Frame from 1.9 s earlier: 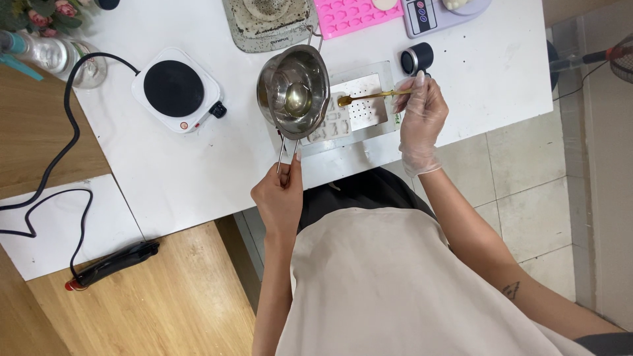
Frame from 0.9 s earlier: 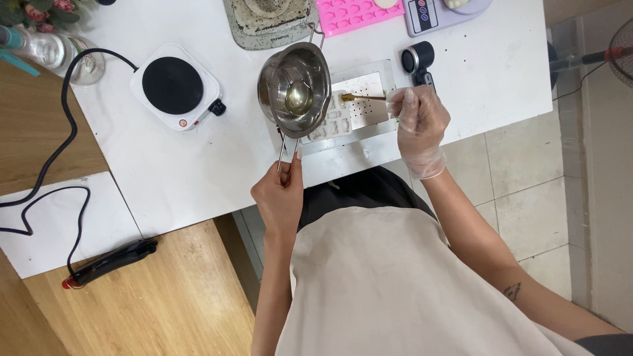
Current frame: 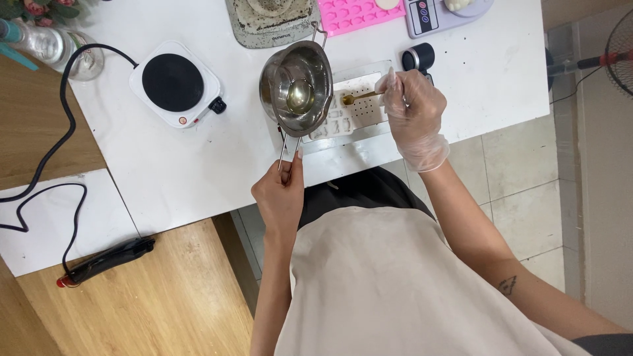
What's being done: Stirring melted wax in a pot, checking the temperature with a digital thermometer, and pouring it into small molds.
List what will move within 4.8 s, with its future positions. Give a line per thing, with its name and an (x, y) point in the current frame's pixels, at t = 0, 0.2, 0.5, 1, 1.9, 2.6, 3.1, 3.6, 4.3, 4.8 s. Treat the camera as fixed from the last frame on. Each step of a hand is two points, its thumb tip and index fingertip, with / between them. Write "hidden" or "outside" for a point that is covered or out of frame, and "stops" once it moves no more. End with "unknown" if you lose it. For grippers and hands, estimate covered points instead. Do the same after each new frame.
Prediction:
stainless steel melting pot: (297, 90) (295, 89) (296, 89) (296, 90) (295, 91) (294, 92) (295, 91) (295, 91) (316, 88) (314, 89)
long gold spoon: (372, 95) (371, 95) (367, 95) (366, 94) (352, 84) (358, 87) (355, 92) (375, 87) (357, 85) (363, 87)
left hand: (296, 154)/(300, 181) (295, 155)/(299, 181) (296, 154)/(300, 181) (296, 154)/(300, 180) (298, 157)/(295, 183) (298, 157)/(296, 183) (298, 158)/(295, 183) (298, 158)/(295, 184) (313, 156)/(308, 182) (312, 156)/(308, 181)
right hand: (397, 70)/(381, 91) (392, 69)/(377, 89) (386, 70)/(374, 90) (379, 69)/(371, 89) (350, 50)/(356, 67) (359, 60)/(363, 75) (355, 72)/(357, 83) (388, 63)/(386, 81) (392, 64)/(379, 75) (408, 56)/(390, 74)

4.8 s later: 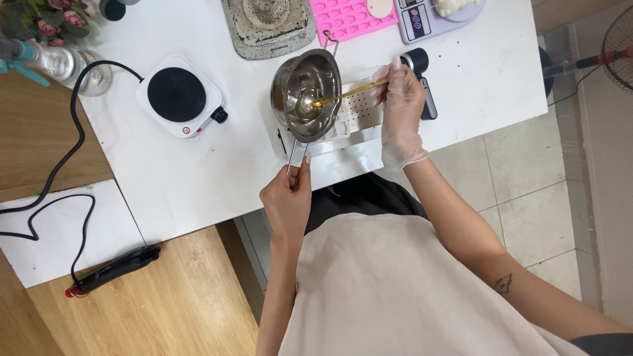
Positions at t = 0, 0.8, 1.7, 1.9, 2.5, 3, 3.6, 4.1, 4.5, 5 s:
stainless steel melting pot: (307, 96) (292, 97) (291, 98) (292, 98) (290, 98) (287, 98) (288, 97) stops
long gold spoon: (354, 92) (375, 92) (376, 93) (376, 93) (373, 96) (359, 89) (356, 93) (359, 92) (357, 96) (374, 88)
left hand: (307, 161)/(304, 186) (296, 161)/(294, 186) stops
right hand: (397, 61)/(380, 79) (420, 68)/(402, 85) (414, 73)/(400, 86) (417, 72)/(397, 91) (398, 74)/(386, 97) (368, 61)/(373, 84) (364, 69)/(367, 90) (368, 66)/(369, 89) (362, 71)/(364, 89) (396, 59)/(391, 86)

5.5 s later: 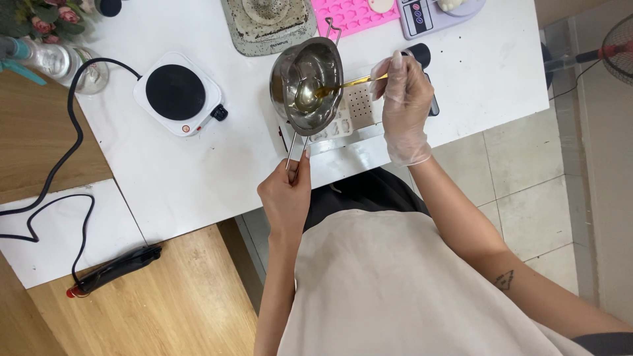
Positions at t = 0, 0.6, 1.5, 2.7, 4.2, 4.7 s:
stainless steel melting pot: (308, 87) (310, 88) (296, 89) (296, 91) (289, 135) (309, 114)
long gold spoon: (354, 83) (354, 87) (375, 88) (374, 93) (331, 145) (358, 120)
left hand: (306, 156)/(303, 182) (309, 155)/(305, 182) (298, 155)/(296, 181) (295, 157)/(300, 183) (276, 199)/(274, 225) (300, 178)/(302, 205)
right hand: (391, 62)/(377, 76) (398, 57)/(382, 75) (423, 64)/(403, 79) (410, 76)/(394, 96) (379, 132)/(356, 146) (413, 103)/(388, 119)

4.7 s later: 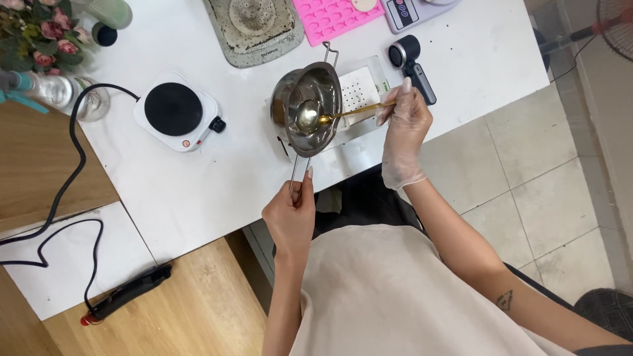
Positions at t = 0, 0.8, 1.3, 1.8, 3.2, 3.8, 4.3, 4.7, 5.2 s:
stainless steel melting pot: (308, 109) (290, 98) (288, 101) (288, 102) (314, 98) (307, 98) (297, 97) stops
long gold spoon: (357, 111) (378, 104) (376, 105) (374, 105) (356, 102) (373, 100) (378, 105) (376, 109) (373, 111)
left hand: (305, 174)/(310, 201) (296, 163)/(303, 188) (294, 163)/(301, 190) (294, 165)/(301, 192) (316, 165)/(313, 191) (310, 163)/(309, 189) (301, 162)/(307, 186) stops
right hand: (411, 86)/(388, 106) (430, 78)/(407, 96) (427, 79)/(406, 96) (421, 86)/(402, 106) (398, 80)/(384, 93) (421, 75)/(402, 91) (426, 83)/(406, 98) (413, 94)/(397, 115) (409, 100)/(395, 117)

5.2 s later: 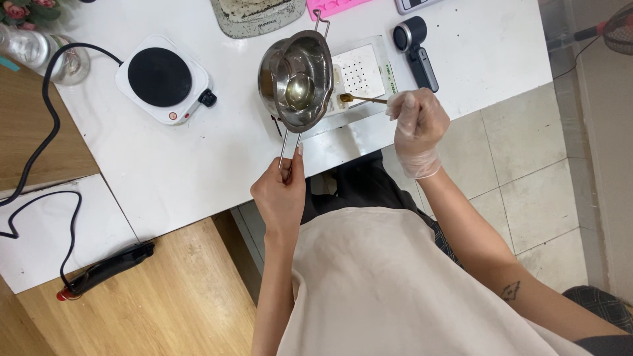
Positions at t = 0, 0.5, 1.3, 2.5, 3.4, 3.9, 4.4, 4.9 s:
stainless steel melting pot: (296, 81) (304, 80) (308, 81) (297, 82) stops
long gold spoon: (374, 100) (376, 76) (365, 82) (378, 91) (375, 97) (368, 94) stops
right hand: (413, 90)/(396, 108) (431, 56)/(410, 70) (418, 59)/(396, 74) (430, 72)/(407, 87) (407, 83)/(390, 101) (392, 70)/(377, 90) (393, 70)/(377, 91) (400, 68)/(384, 89)

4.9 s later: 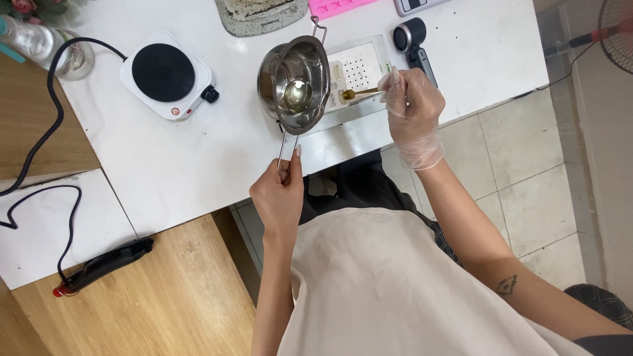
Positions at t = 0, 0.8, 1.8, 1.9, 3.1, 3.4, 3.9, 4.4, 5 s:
stainless steel melting pot: (294, 85) (307, 82) (311, 83) (308, 83) (294, 84) (294, 84) (290, 86) (253, 73) (248, 72)
long gold spoon: (371, 91) (356, 86) (351, 90) (354, 88) (375, 92) (369, 97) (372, 76) (325, 53) (299, 58)
left hand: (294, 152)/(299, 178) (307, 153)/(302, 181) (308, 153)/(304, 181) (307, 153)/(302, 181) (294, 152)/(297, 178) (295, 153)/(298, 179) (295, 155)/(293, 180) (268, 149)/(269, 180) (267, 147)/(276, 178)
right hand: (399, 68)/(383, 89) (399, 63)/(383, 78) (395, 61)/(380, 76) (401, 58)/(384, 77) (413, 80)/(396, 100) (397, 93)/(386, 109) (430, 52)/(408, 68) (374, 25)/(359, 41) (332, 13)/(321, 45)

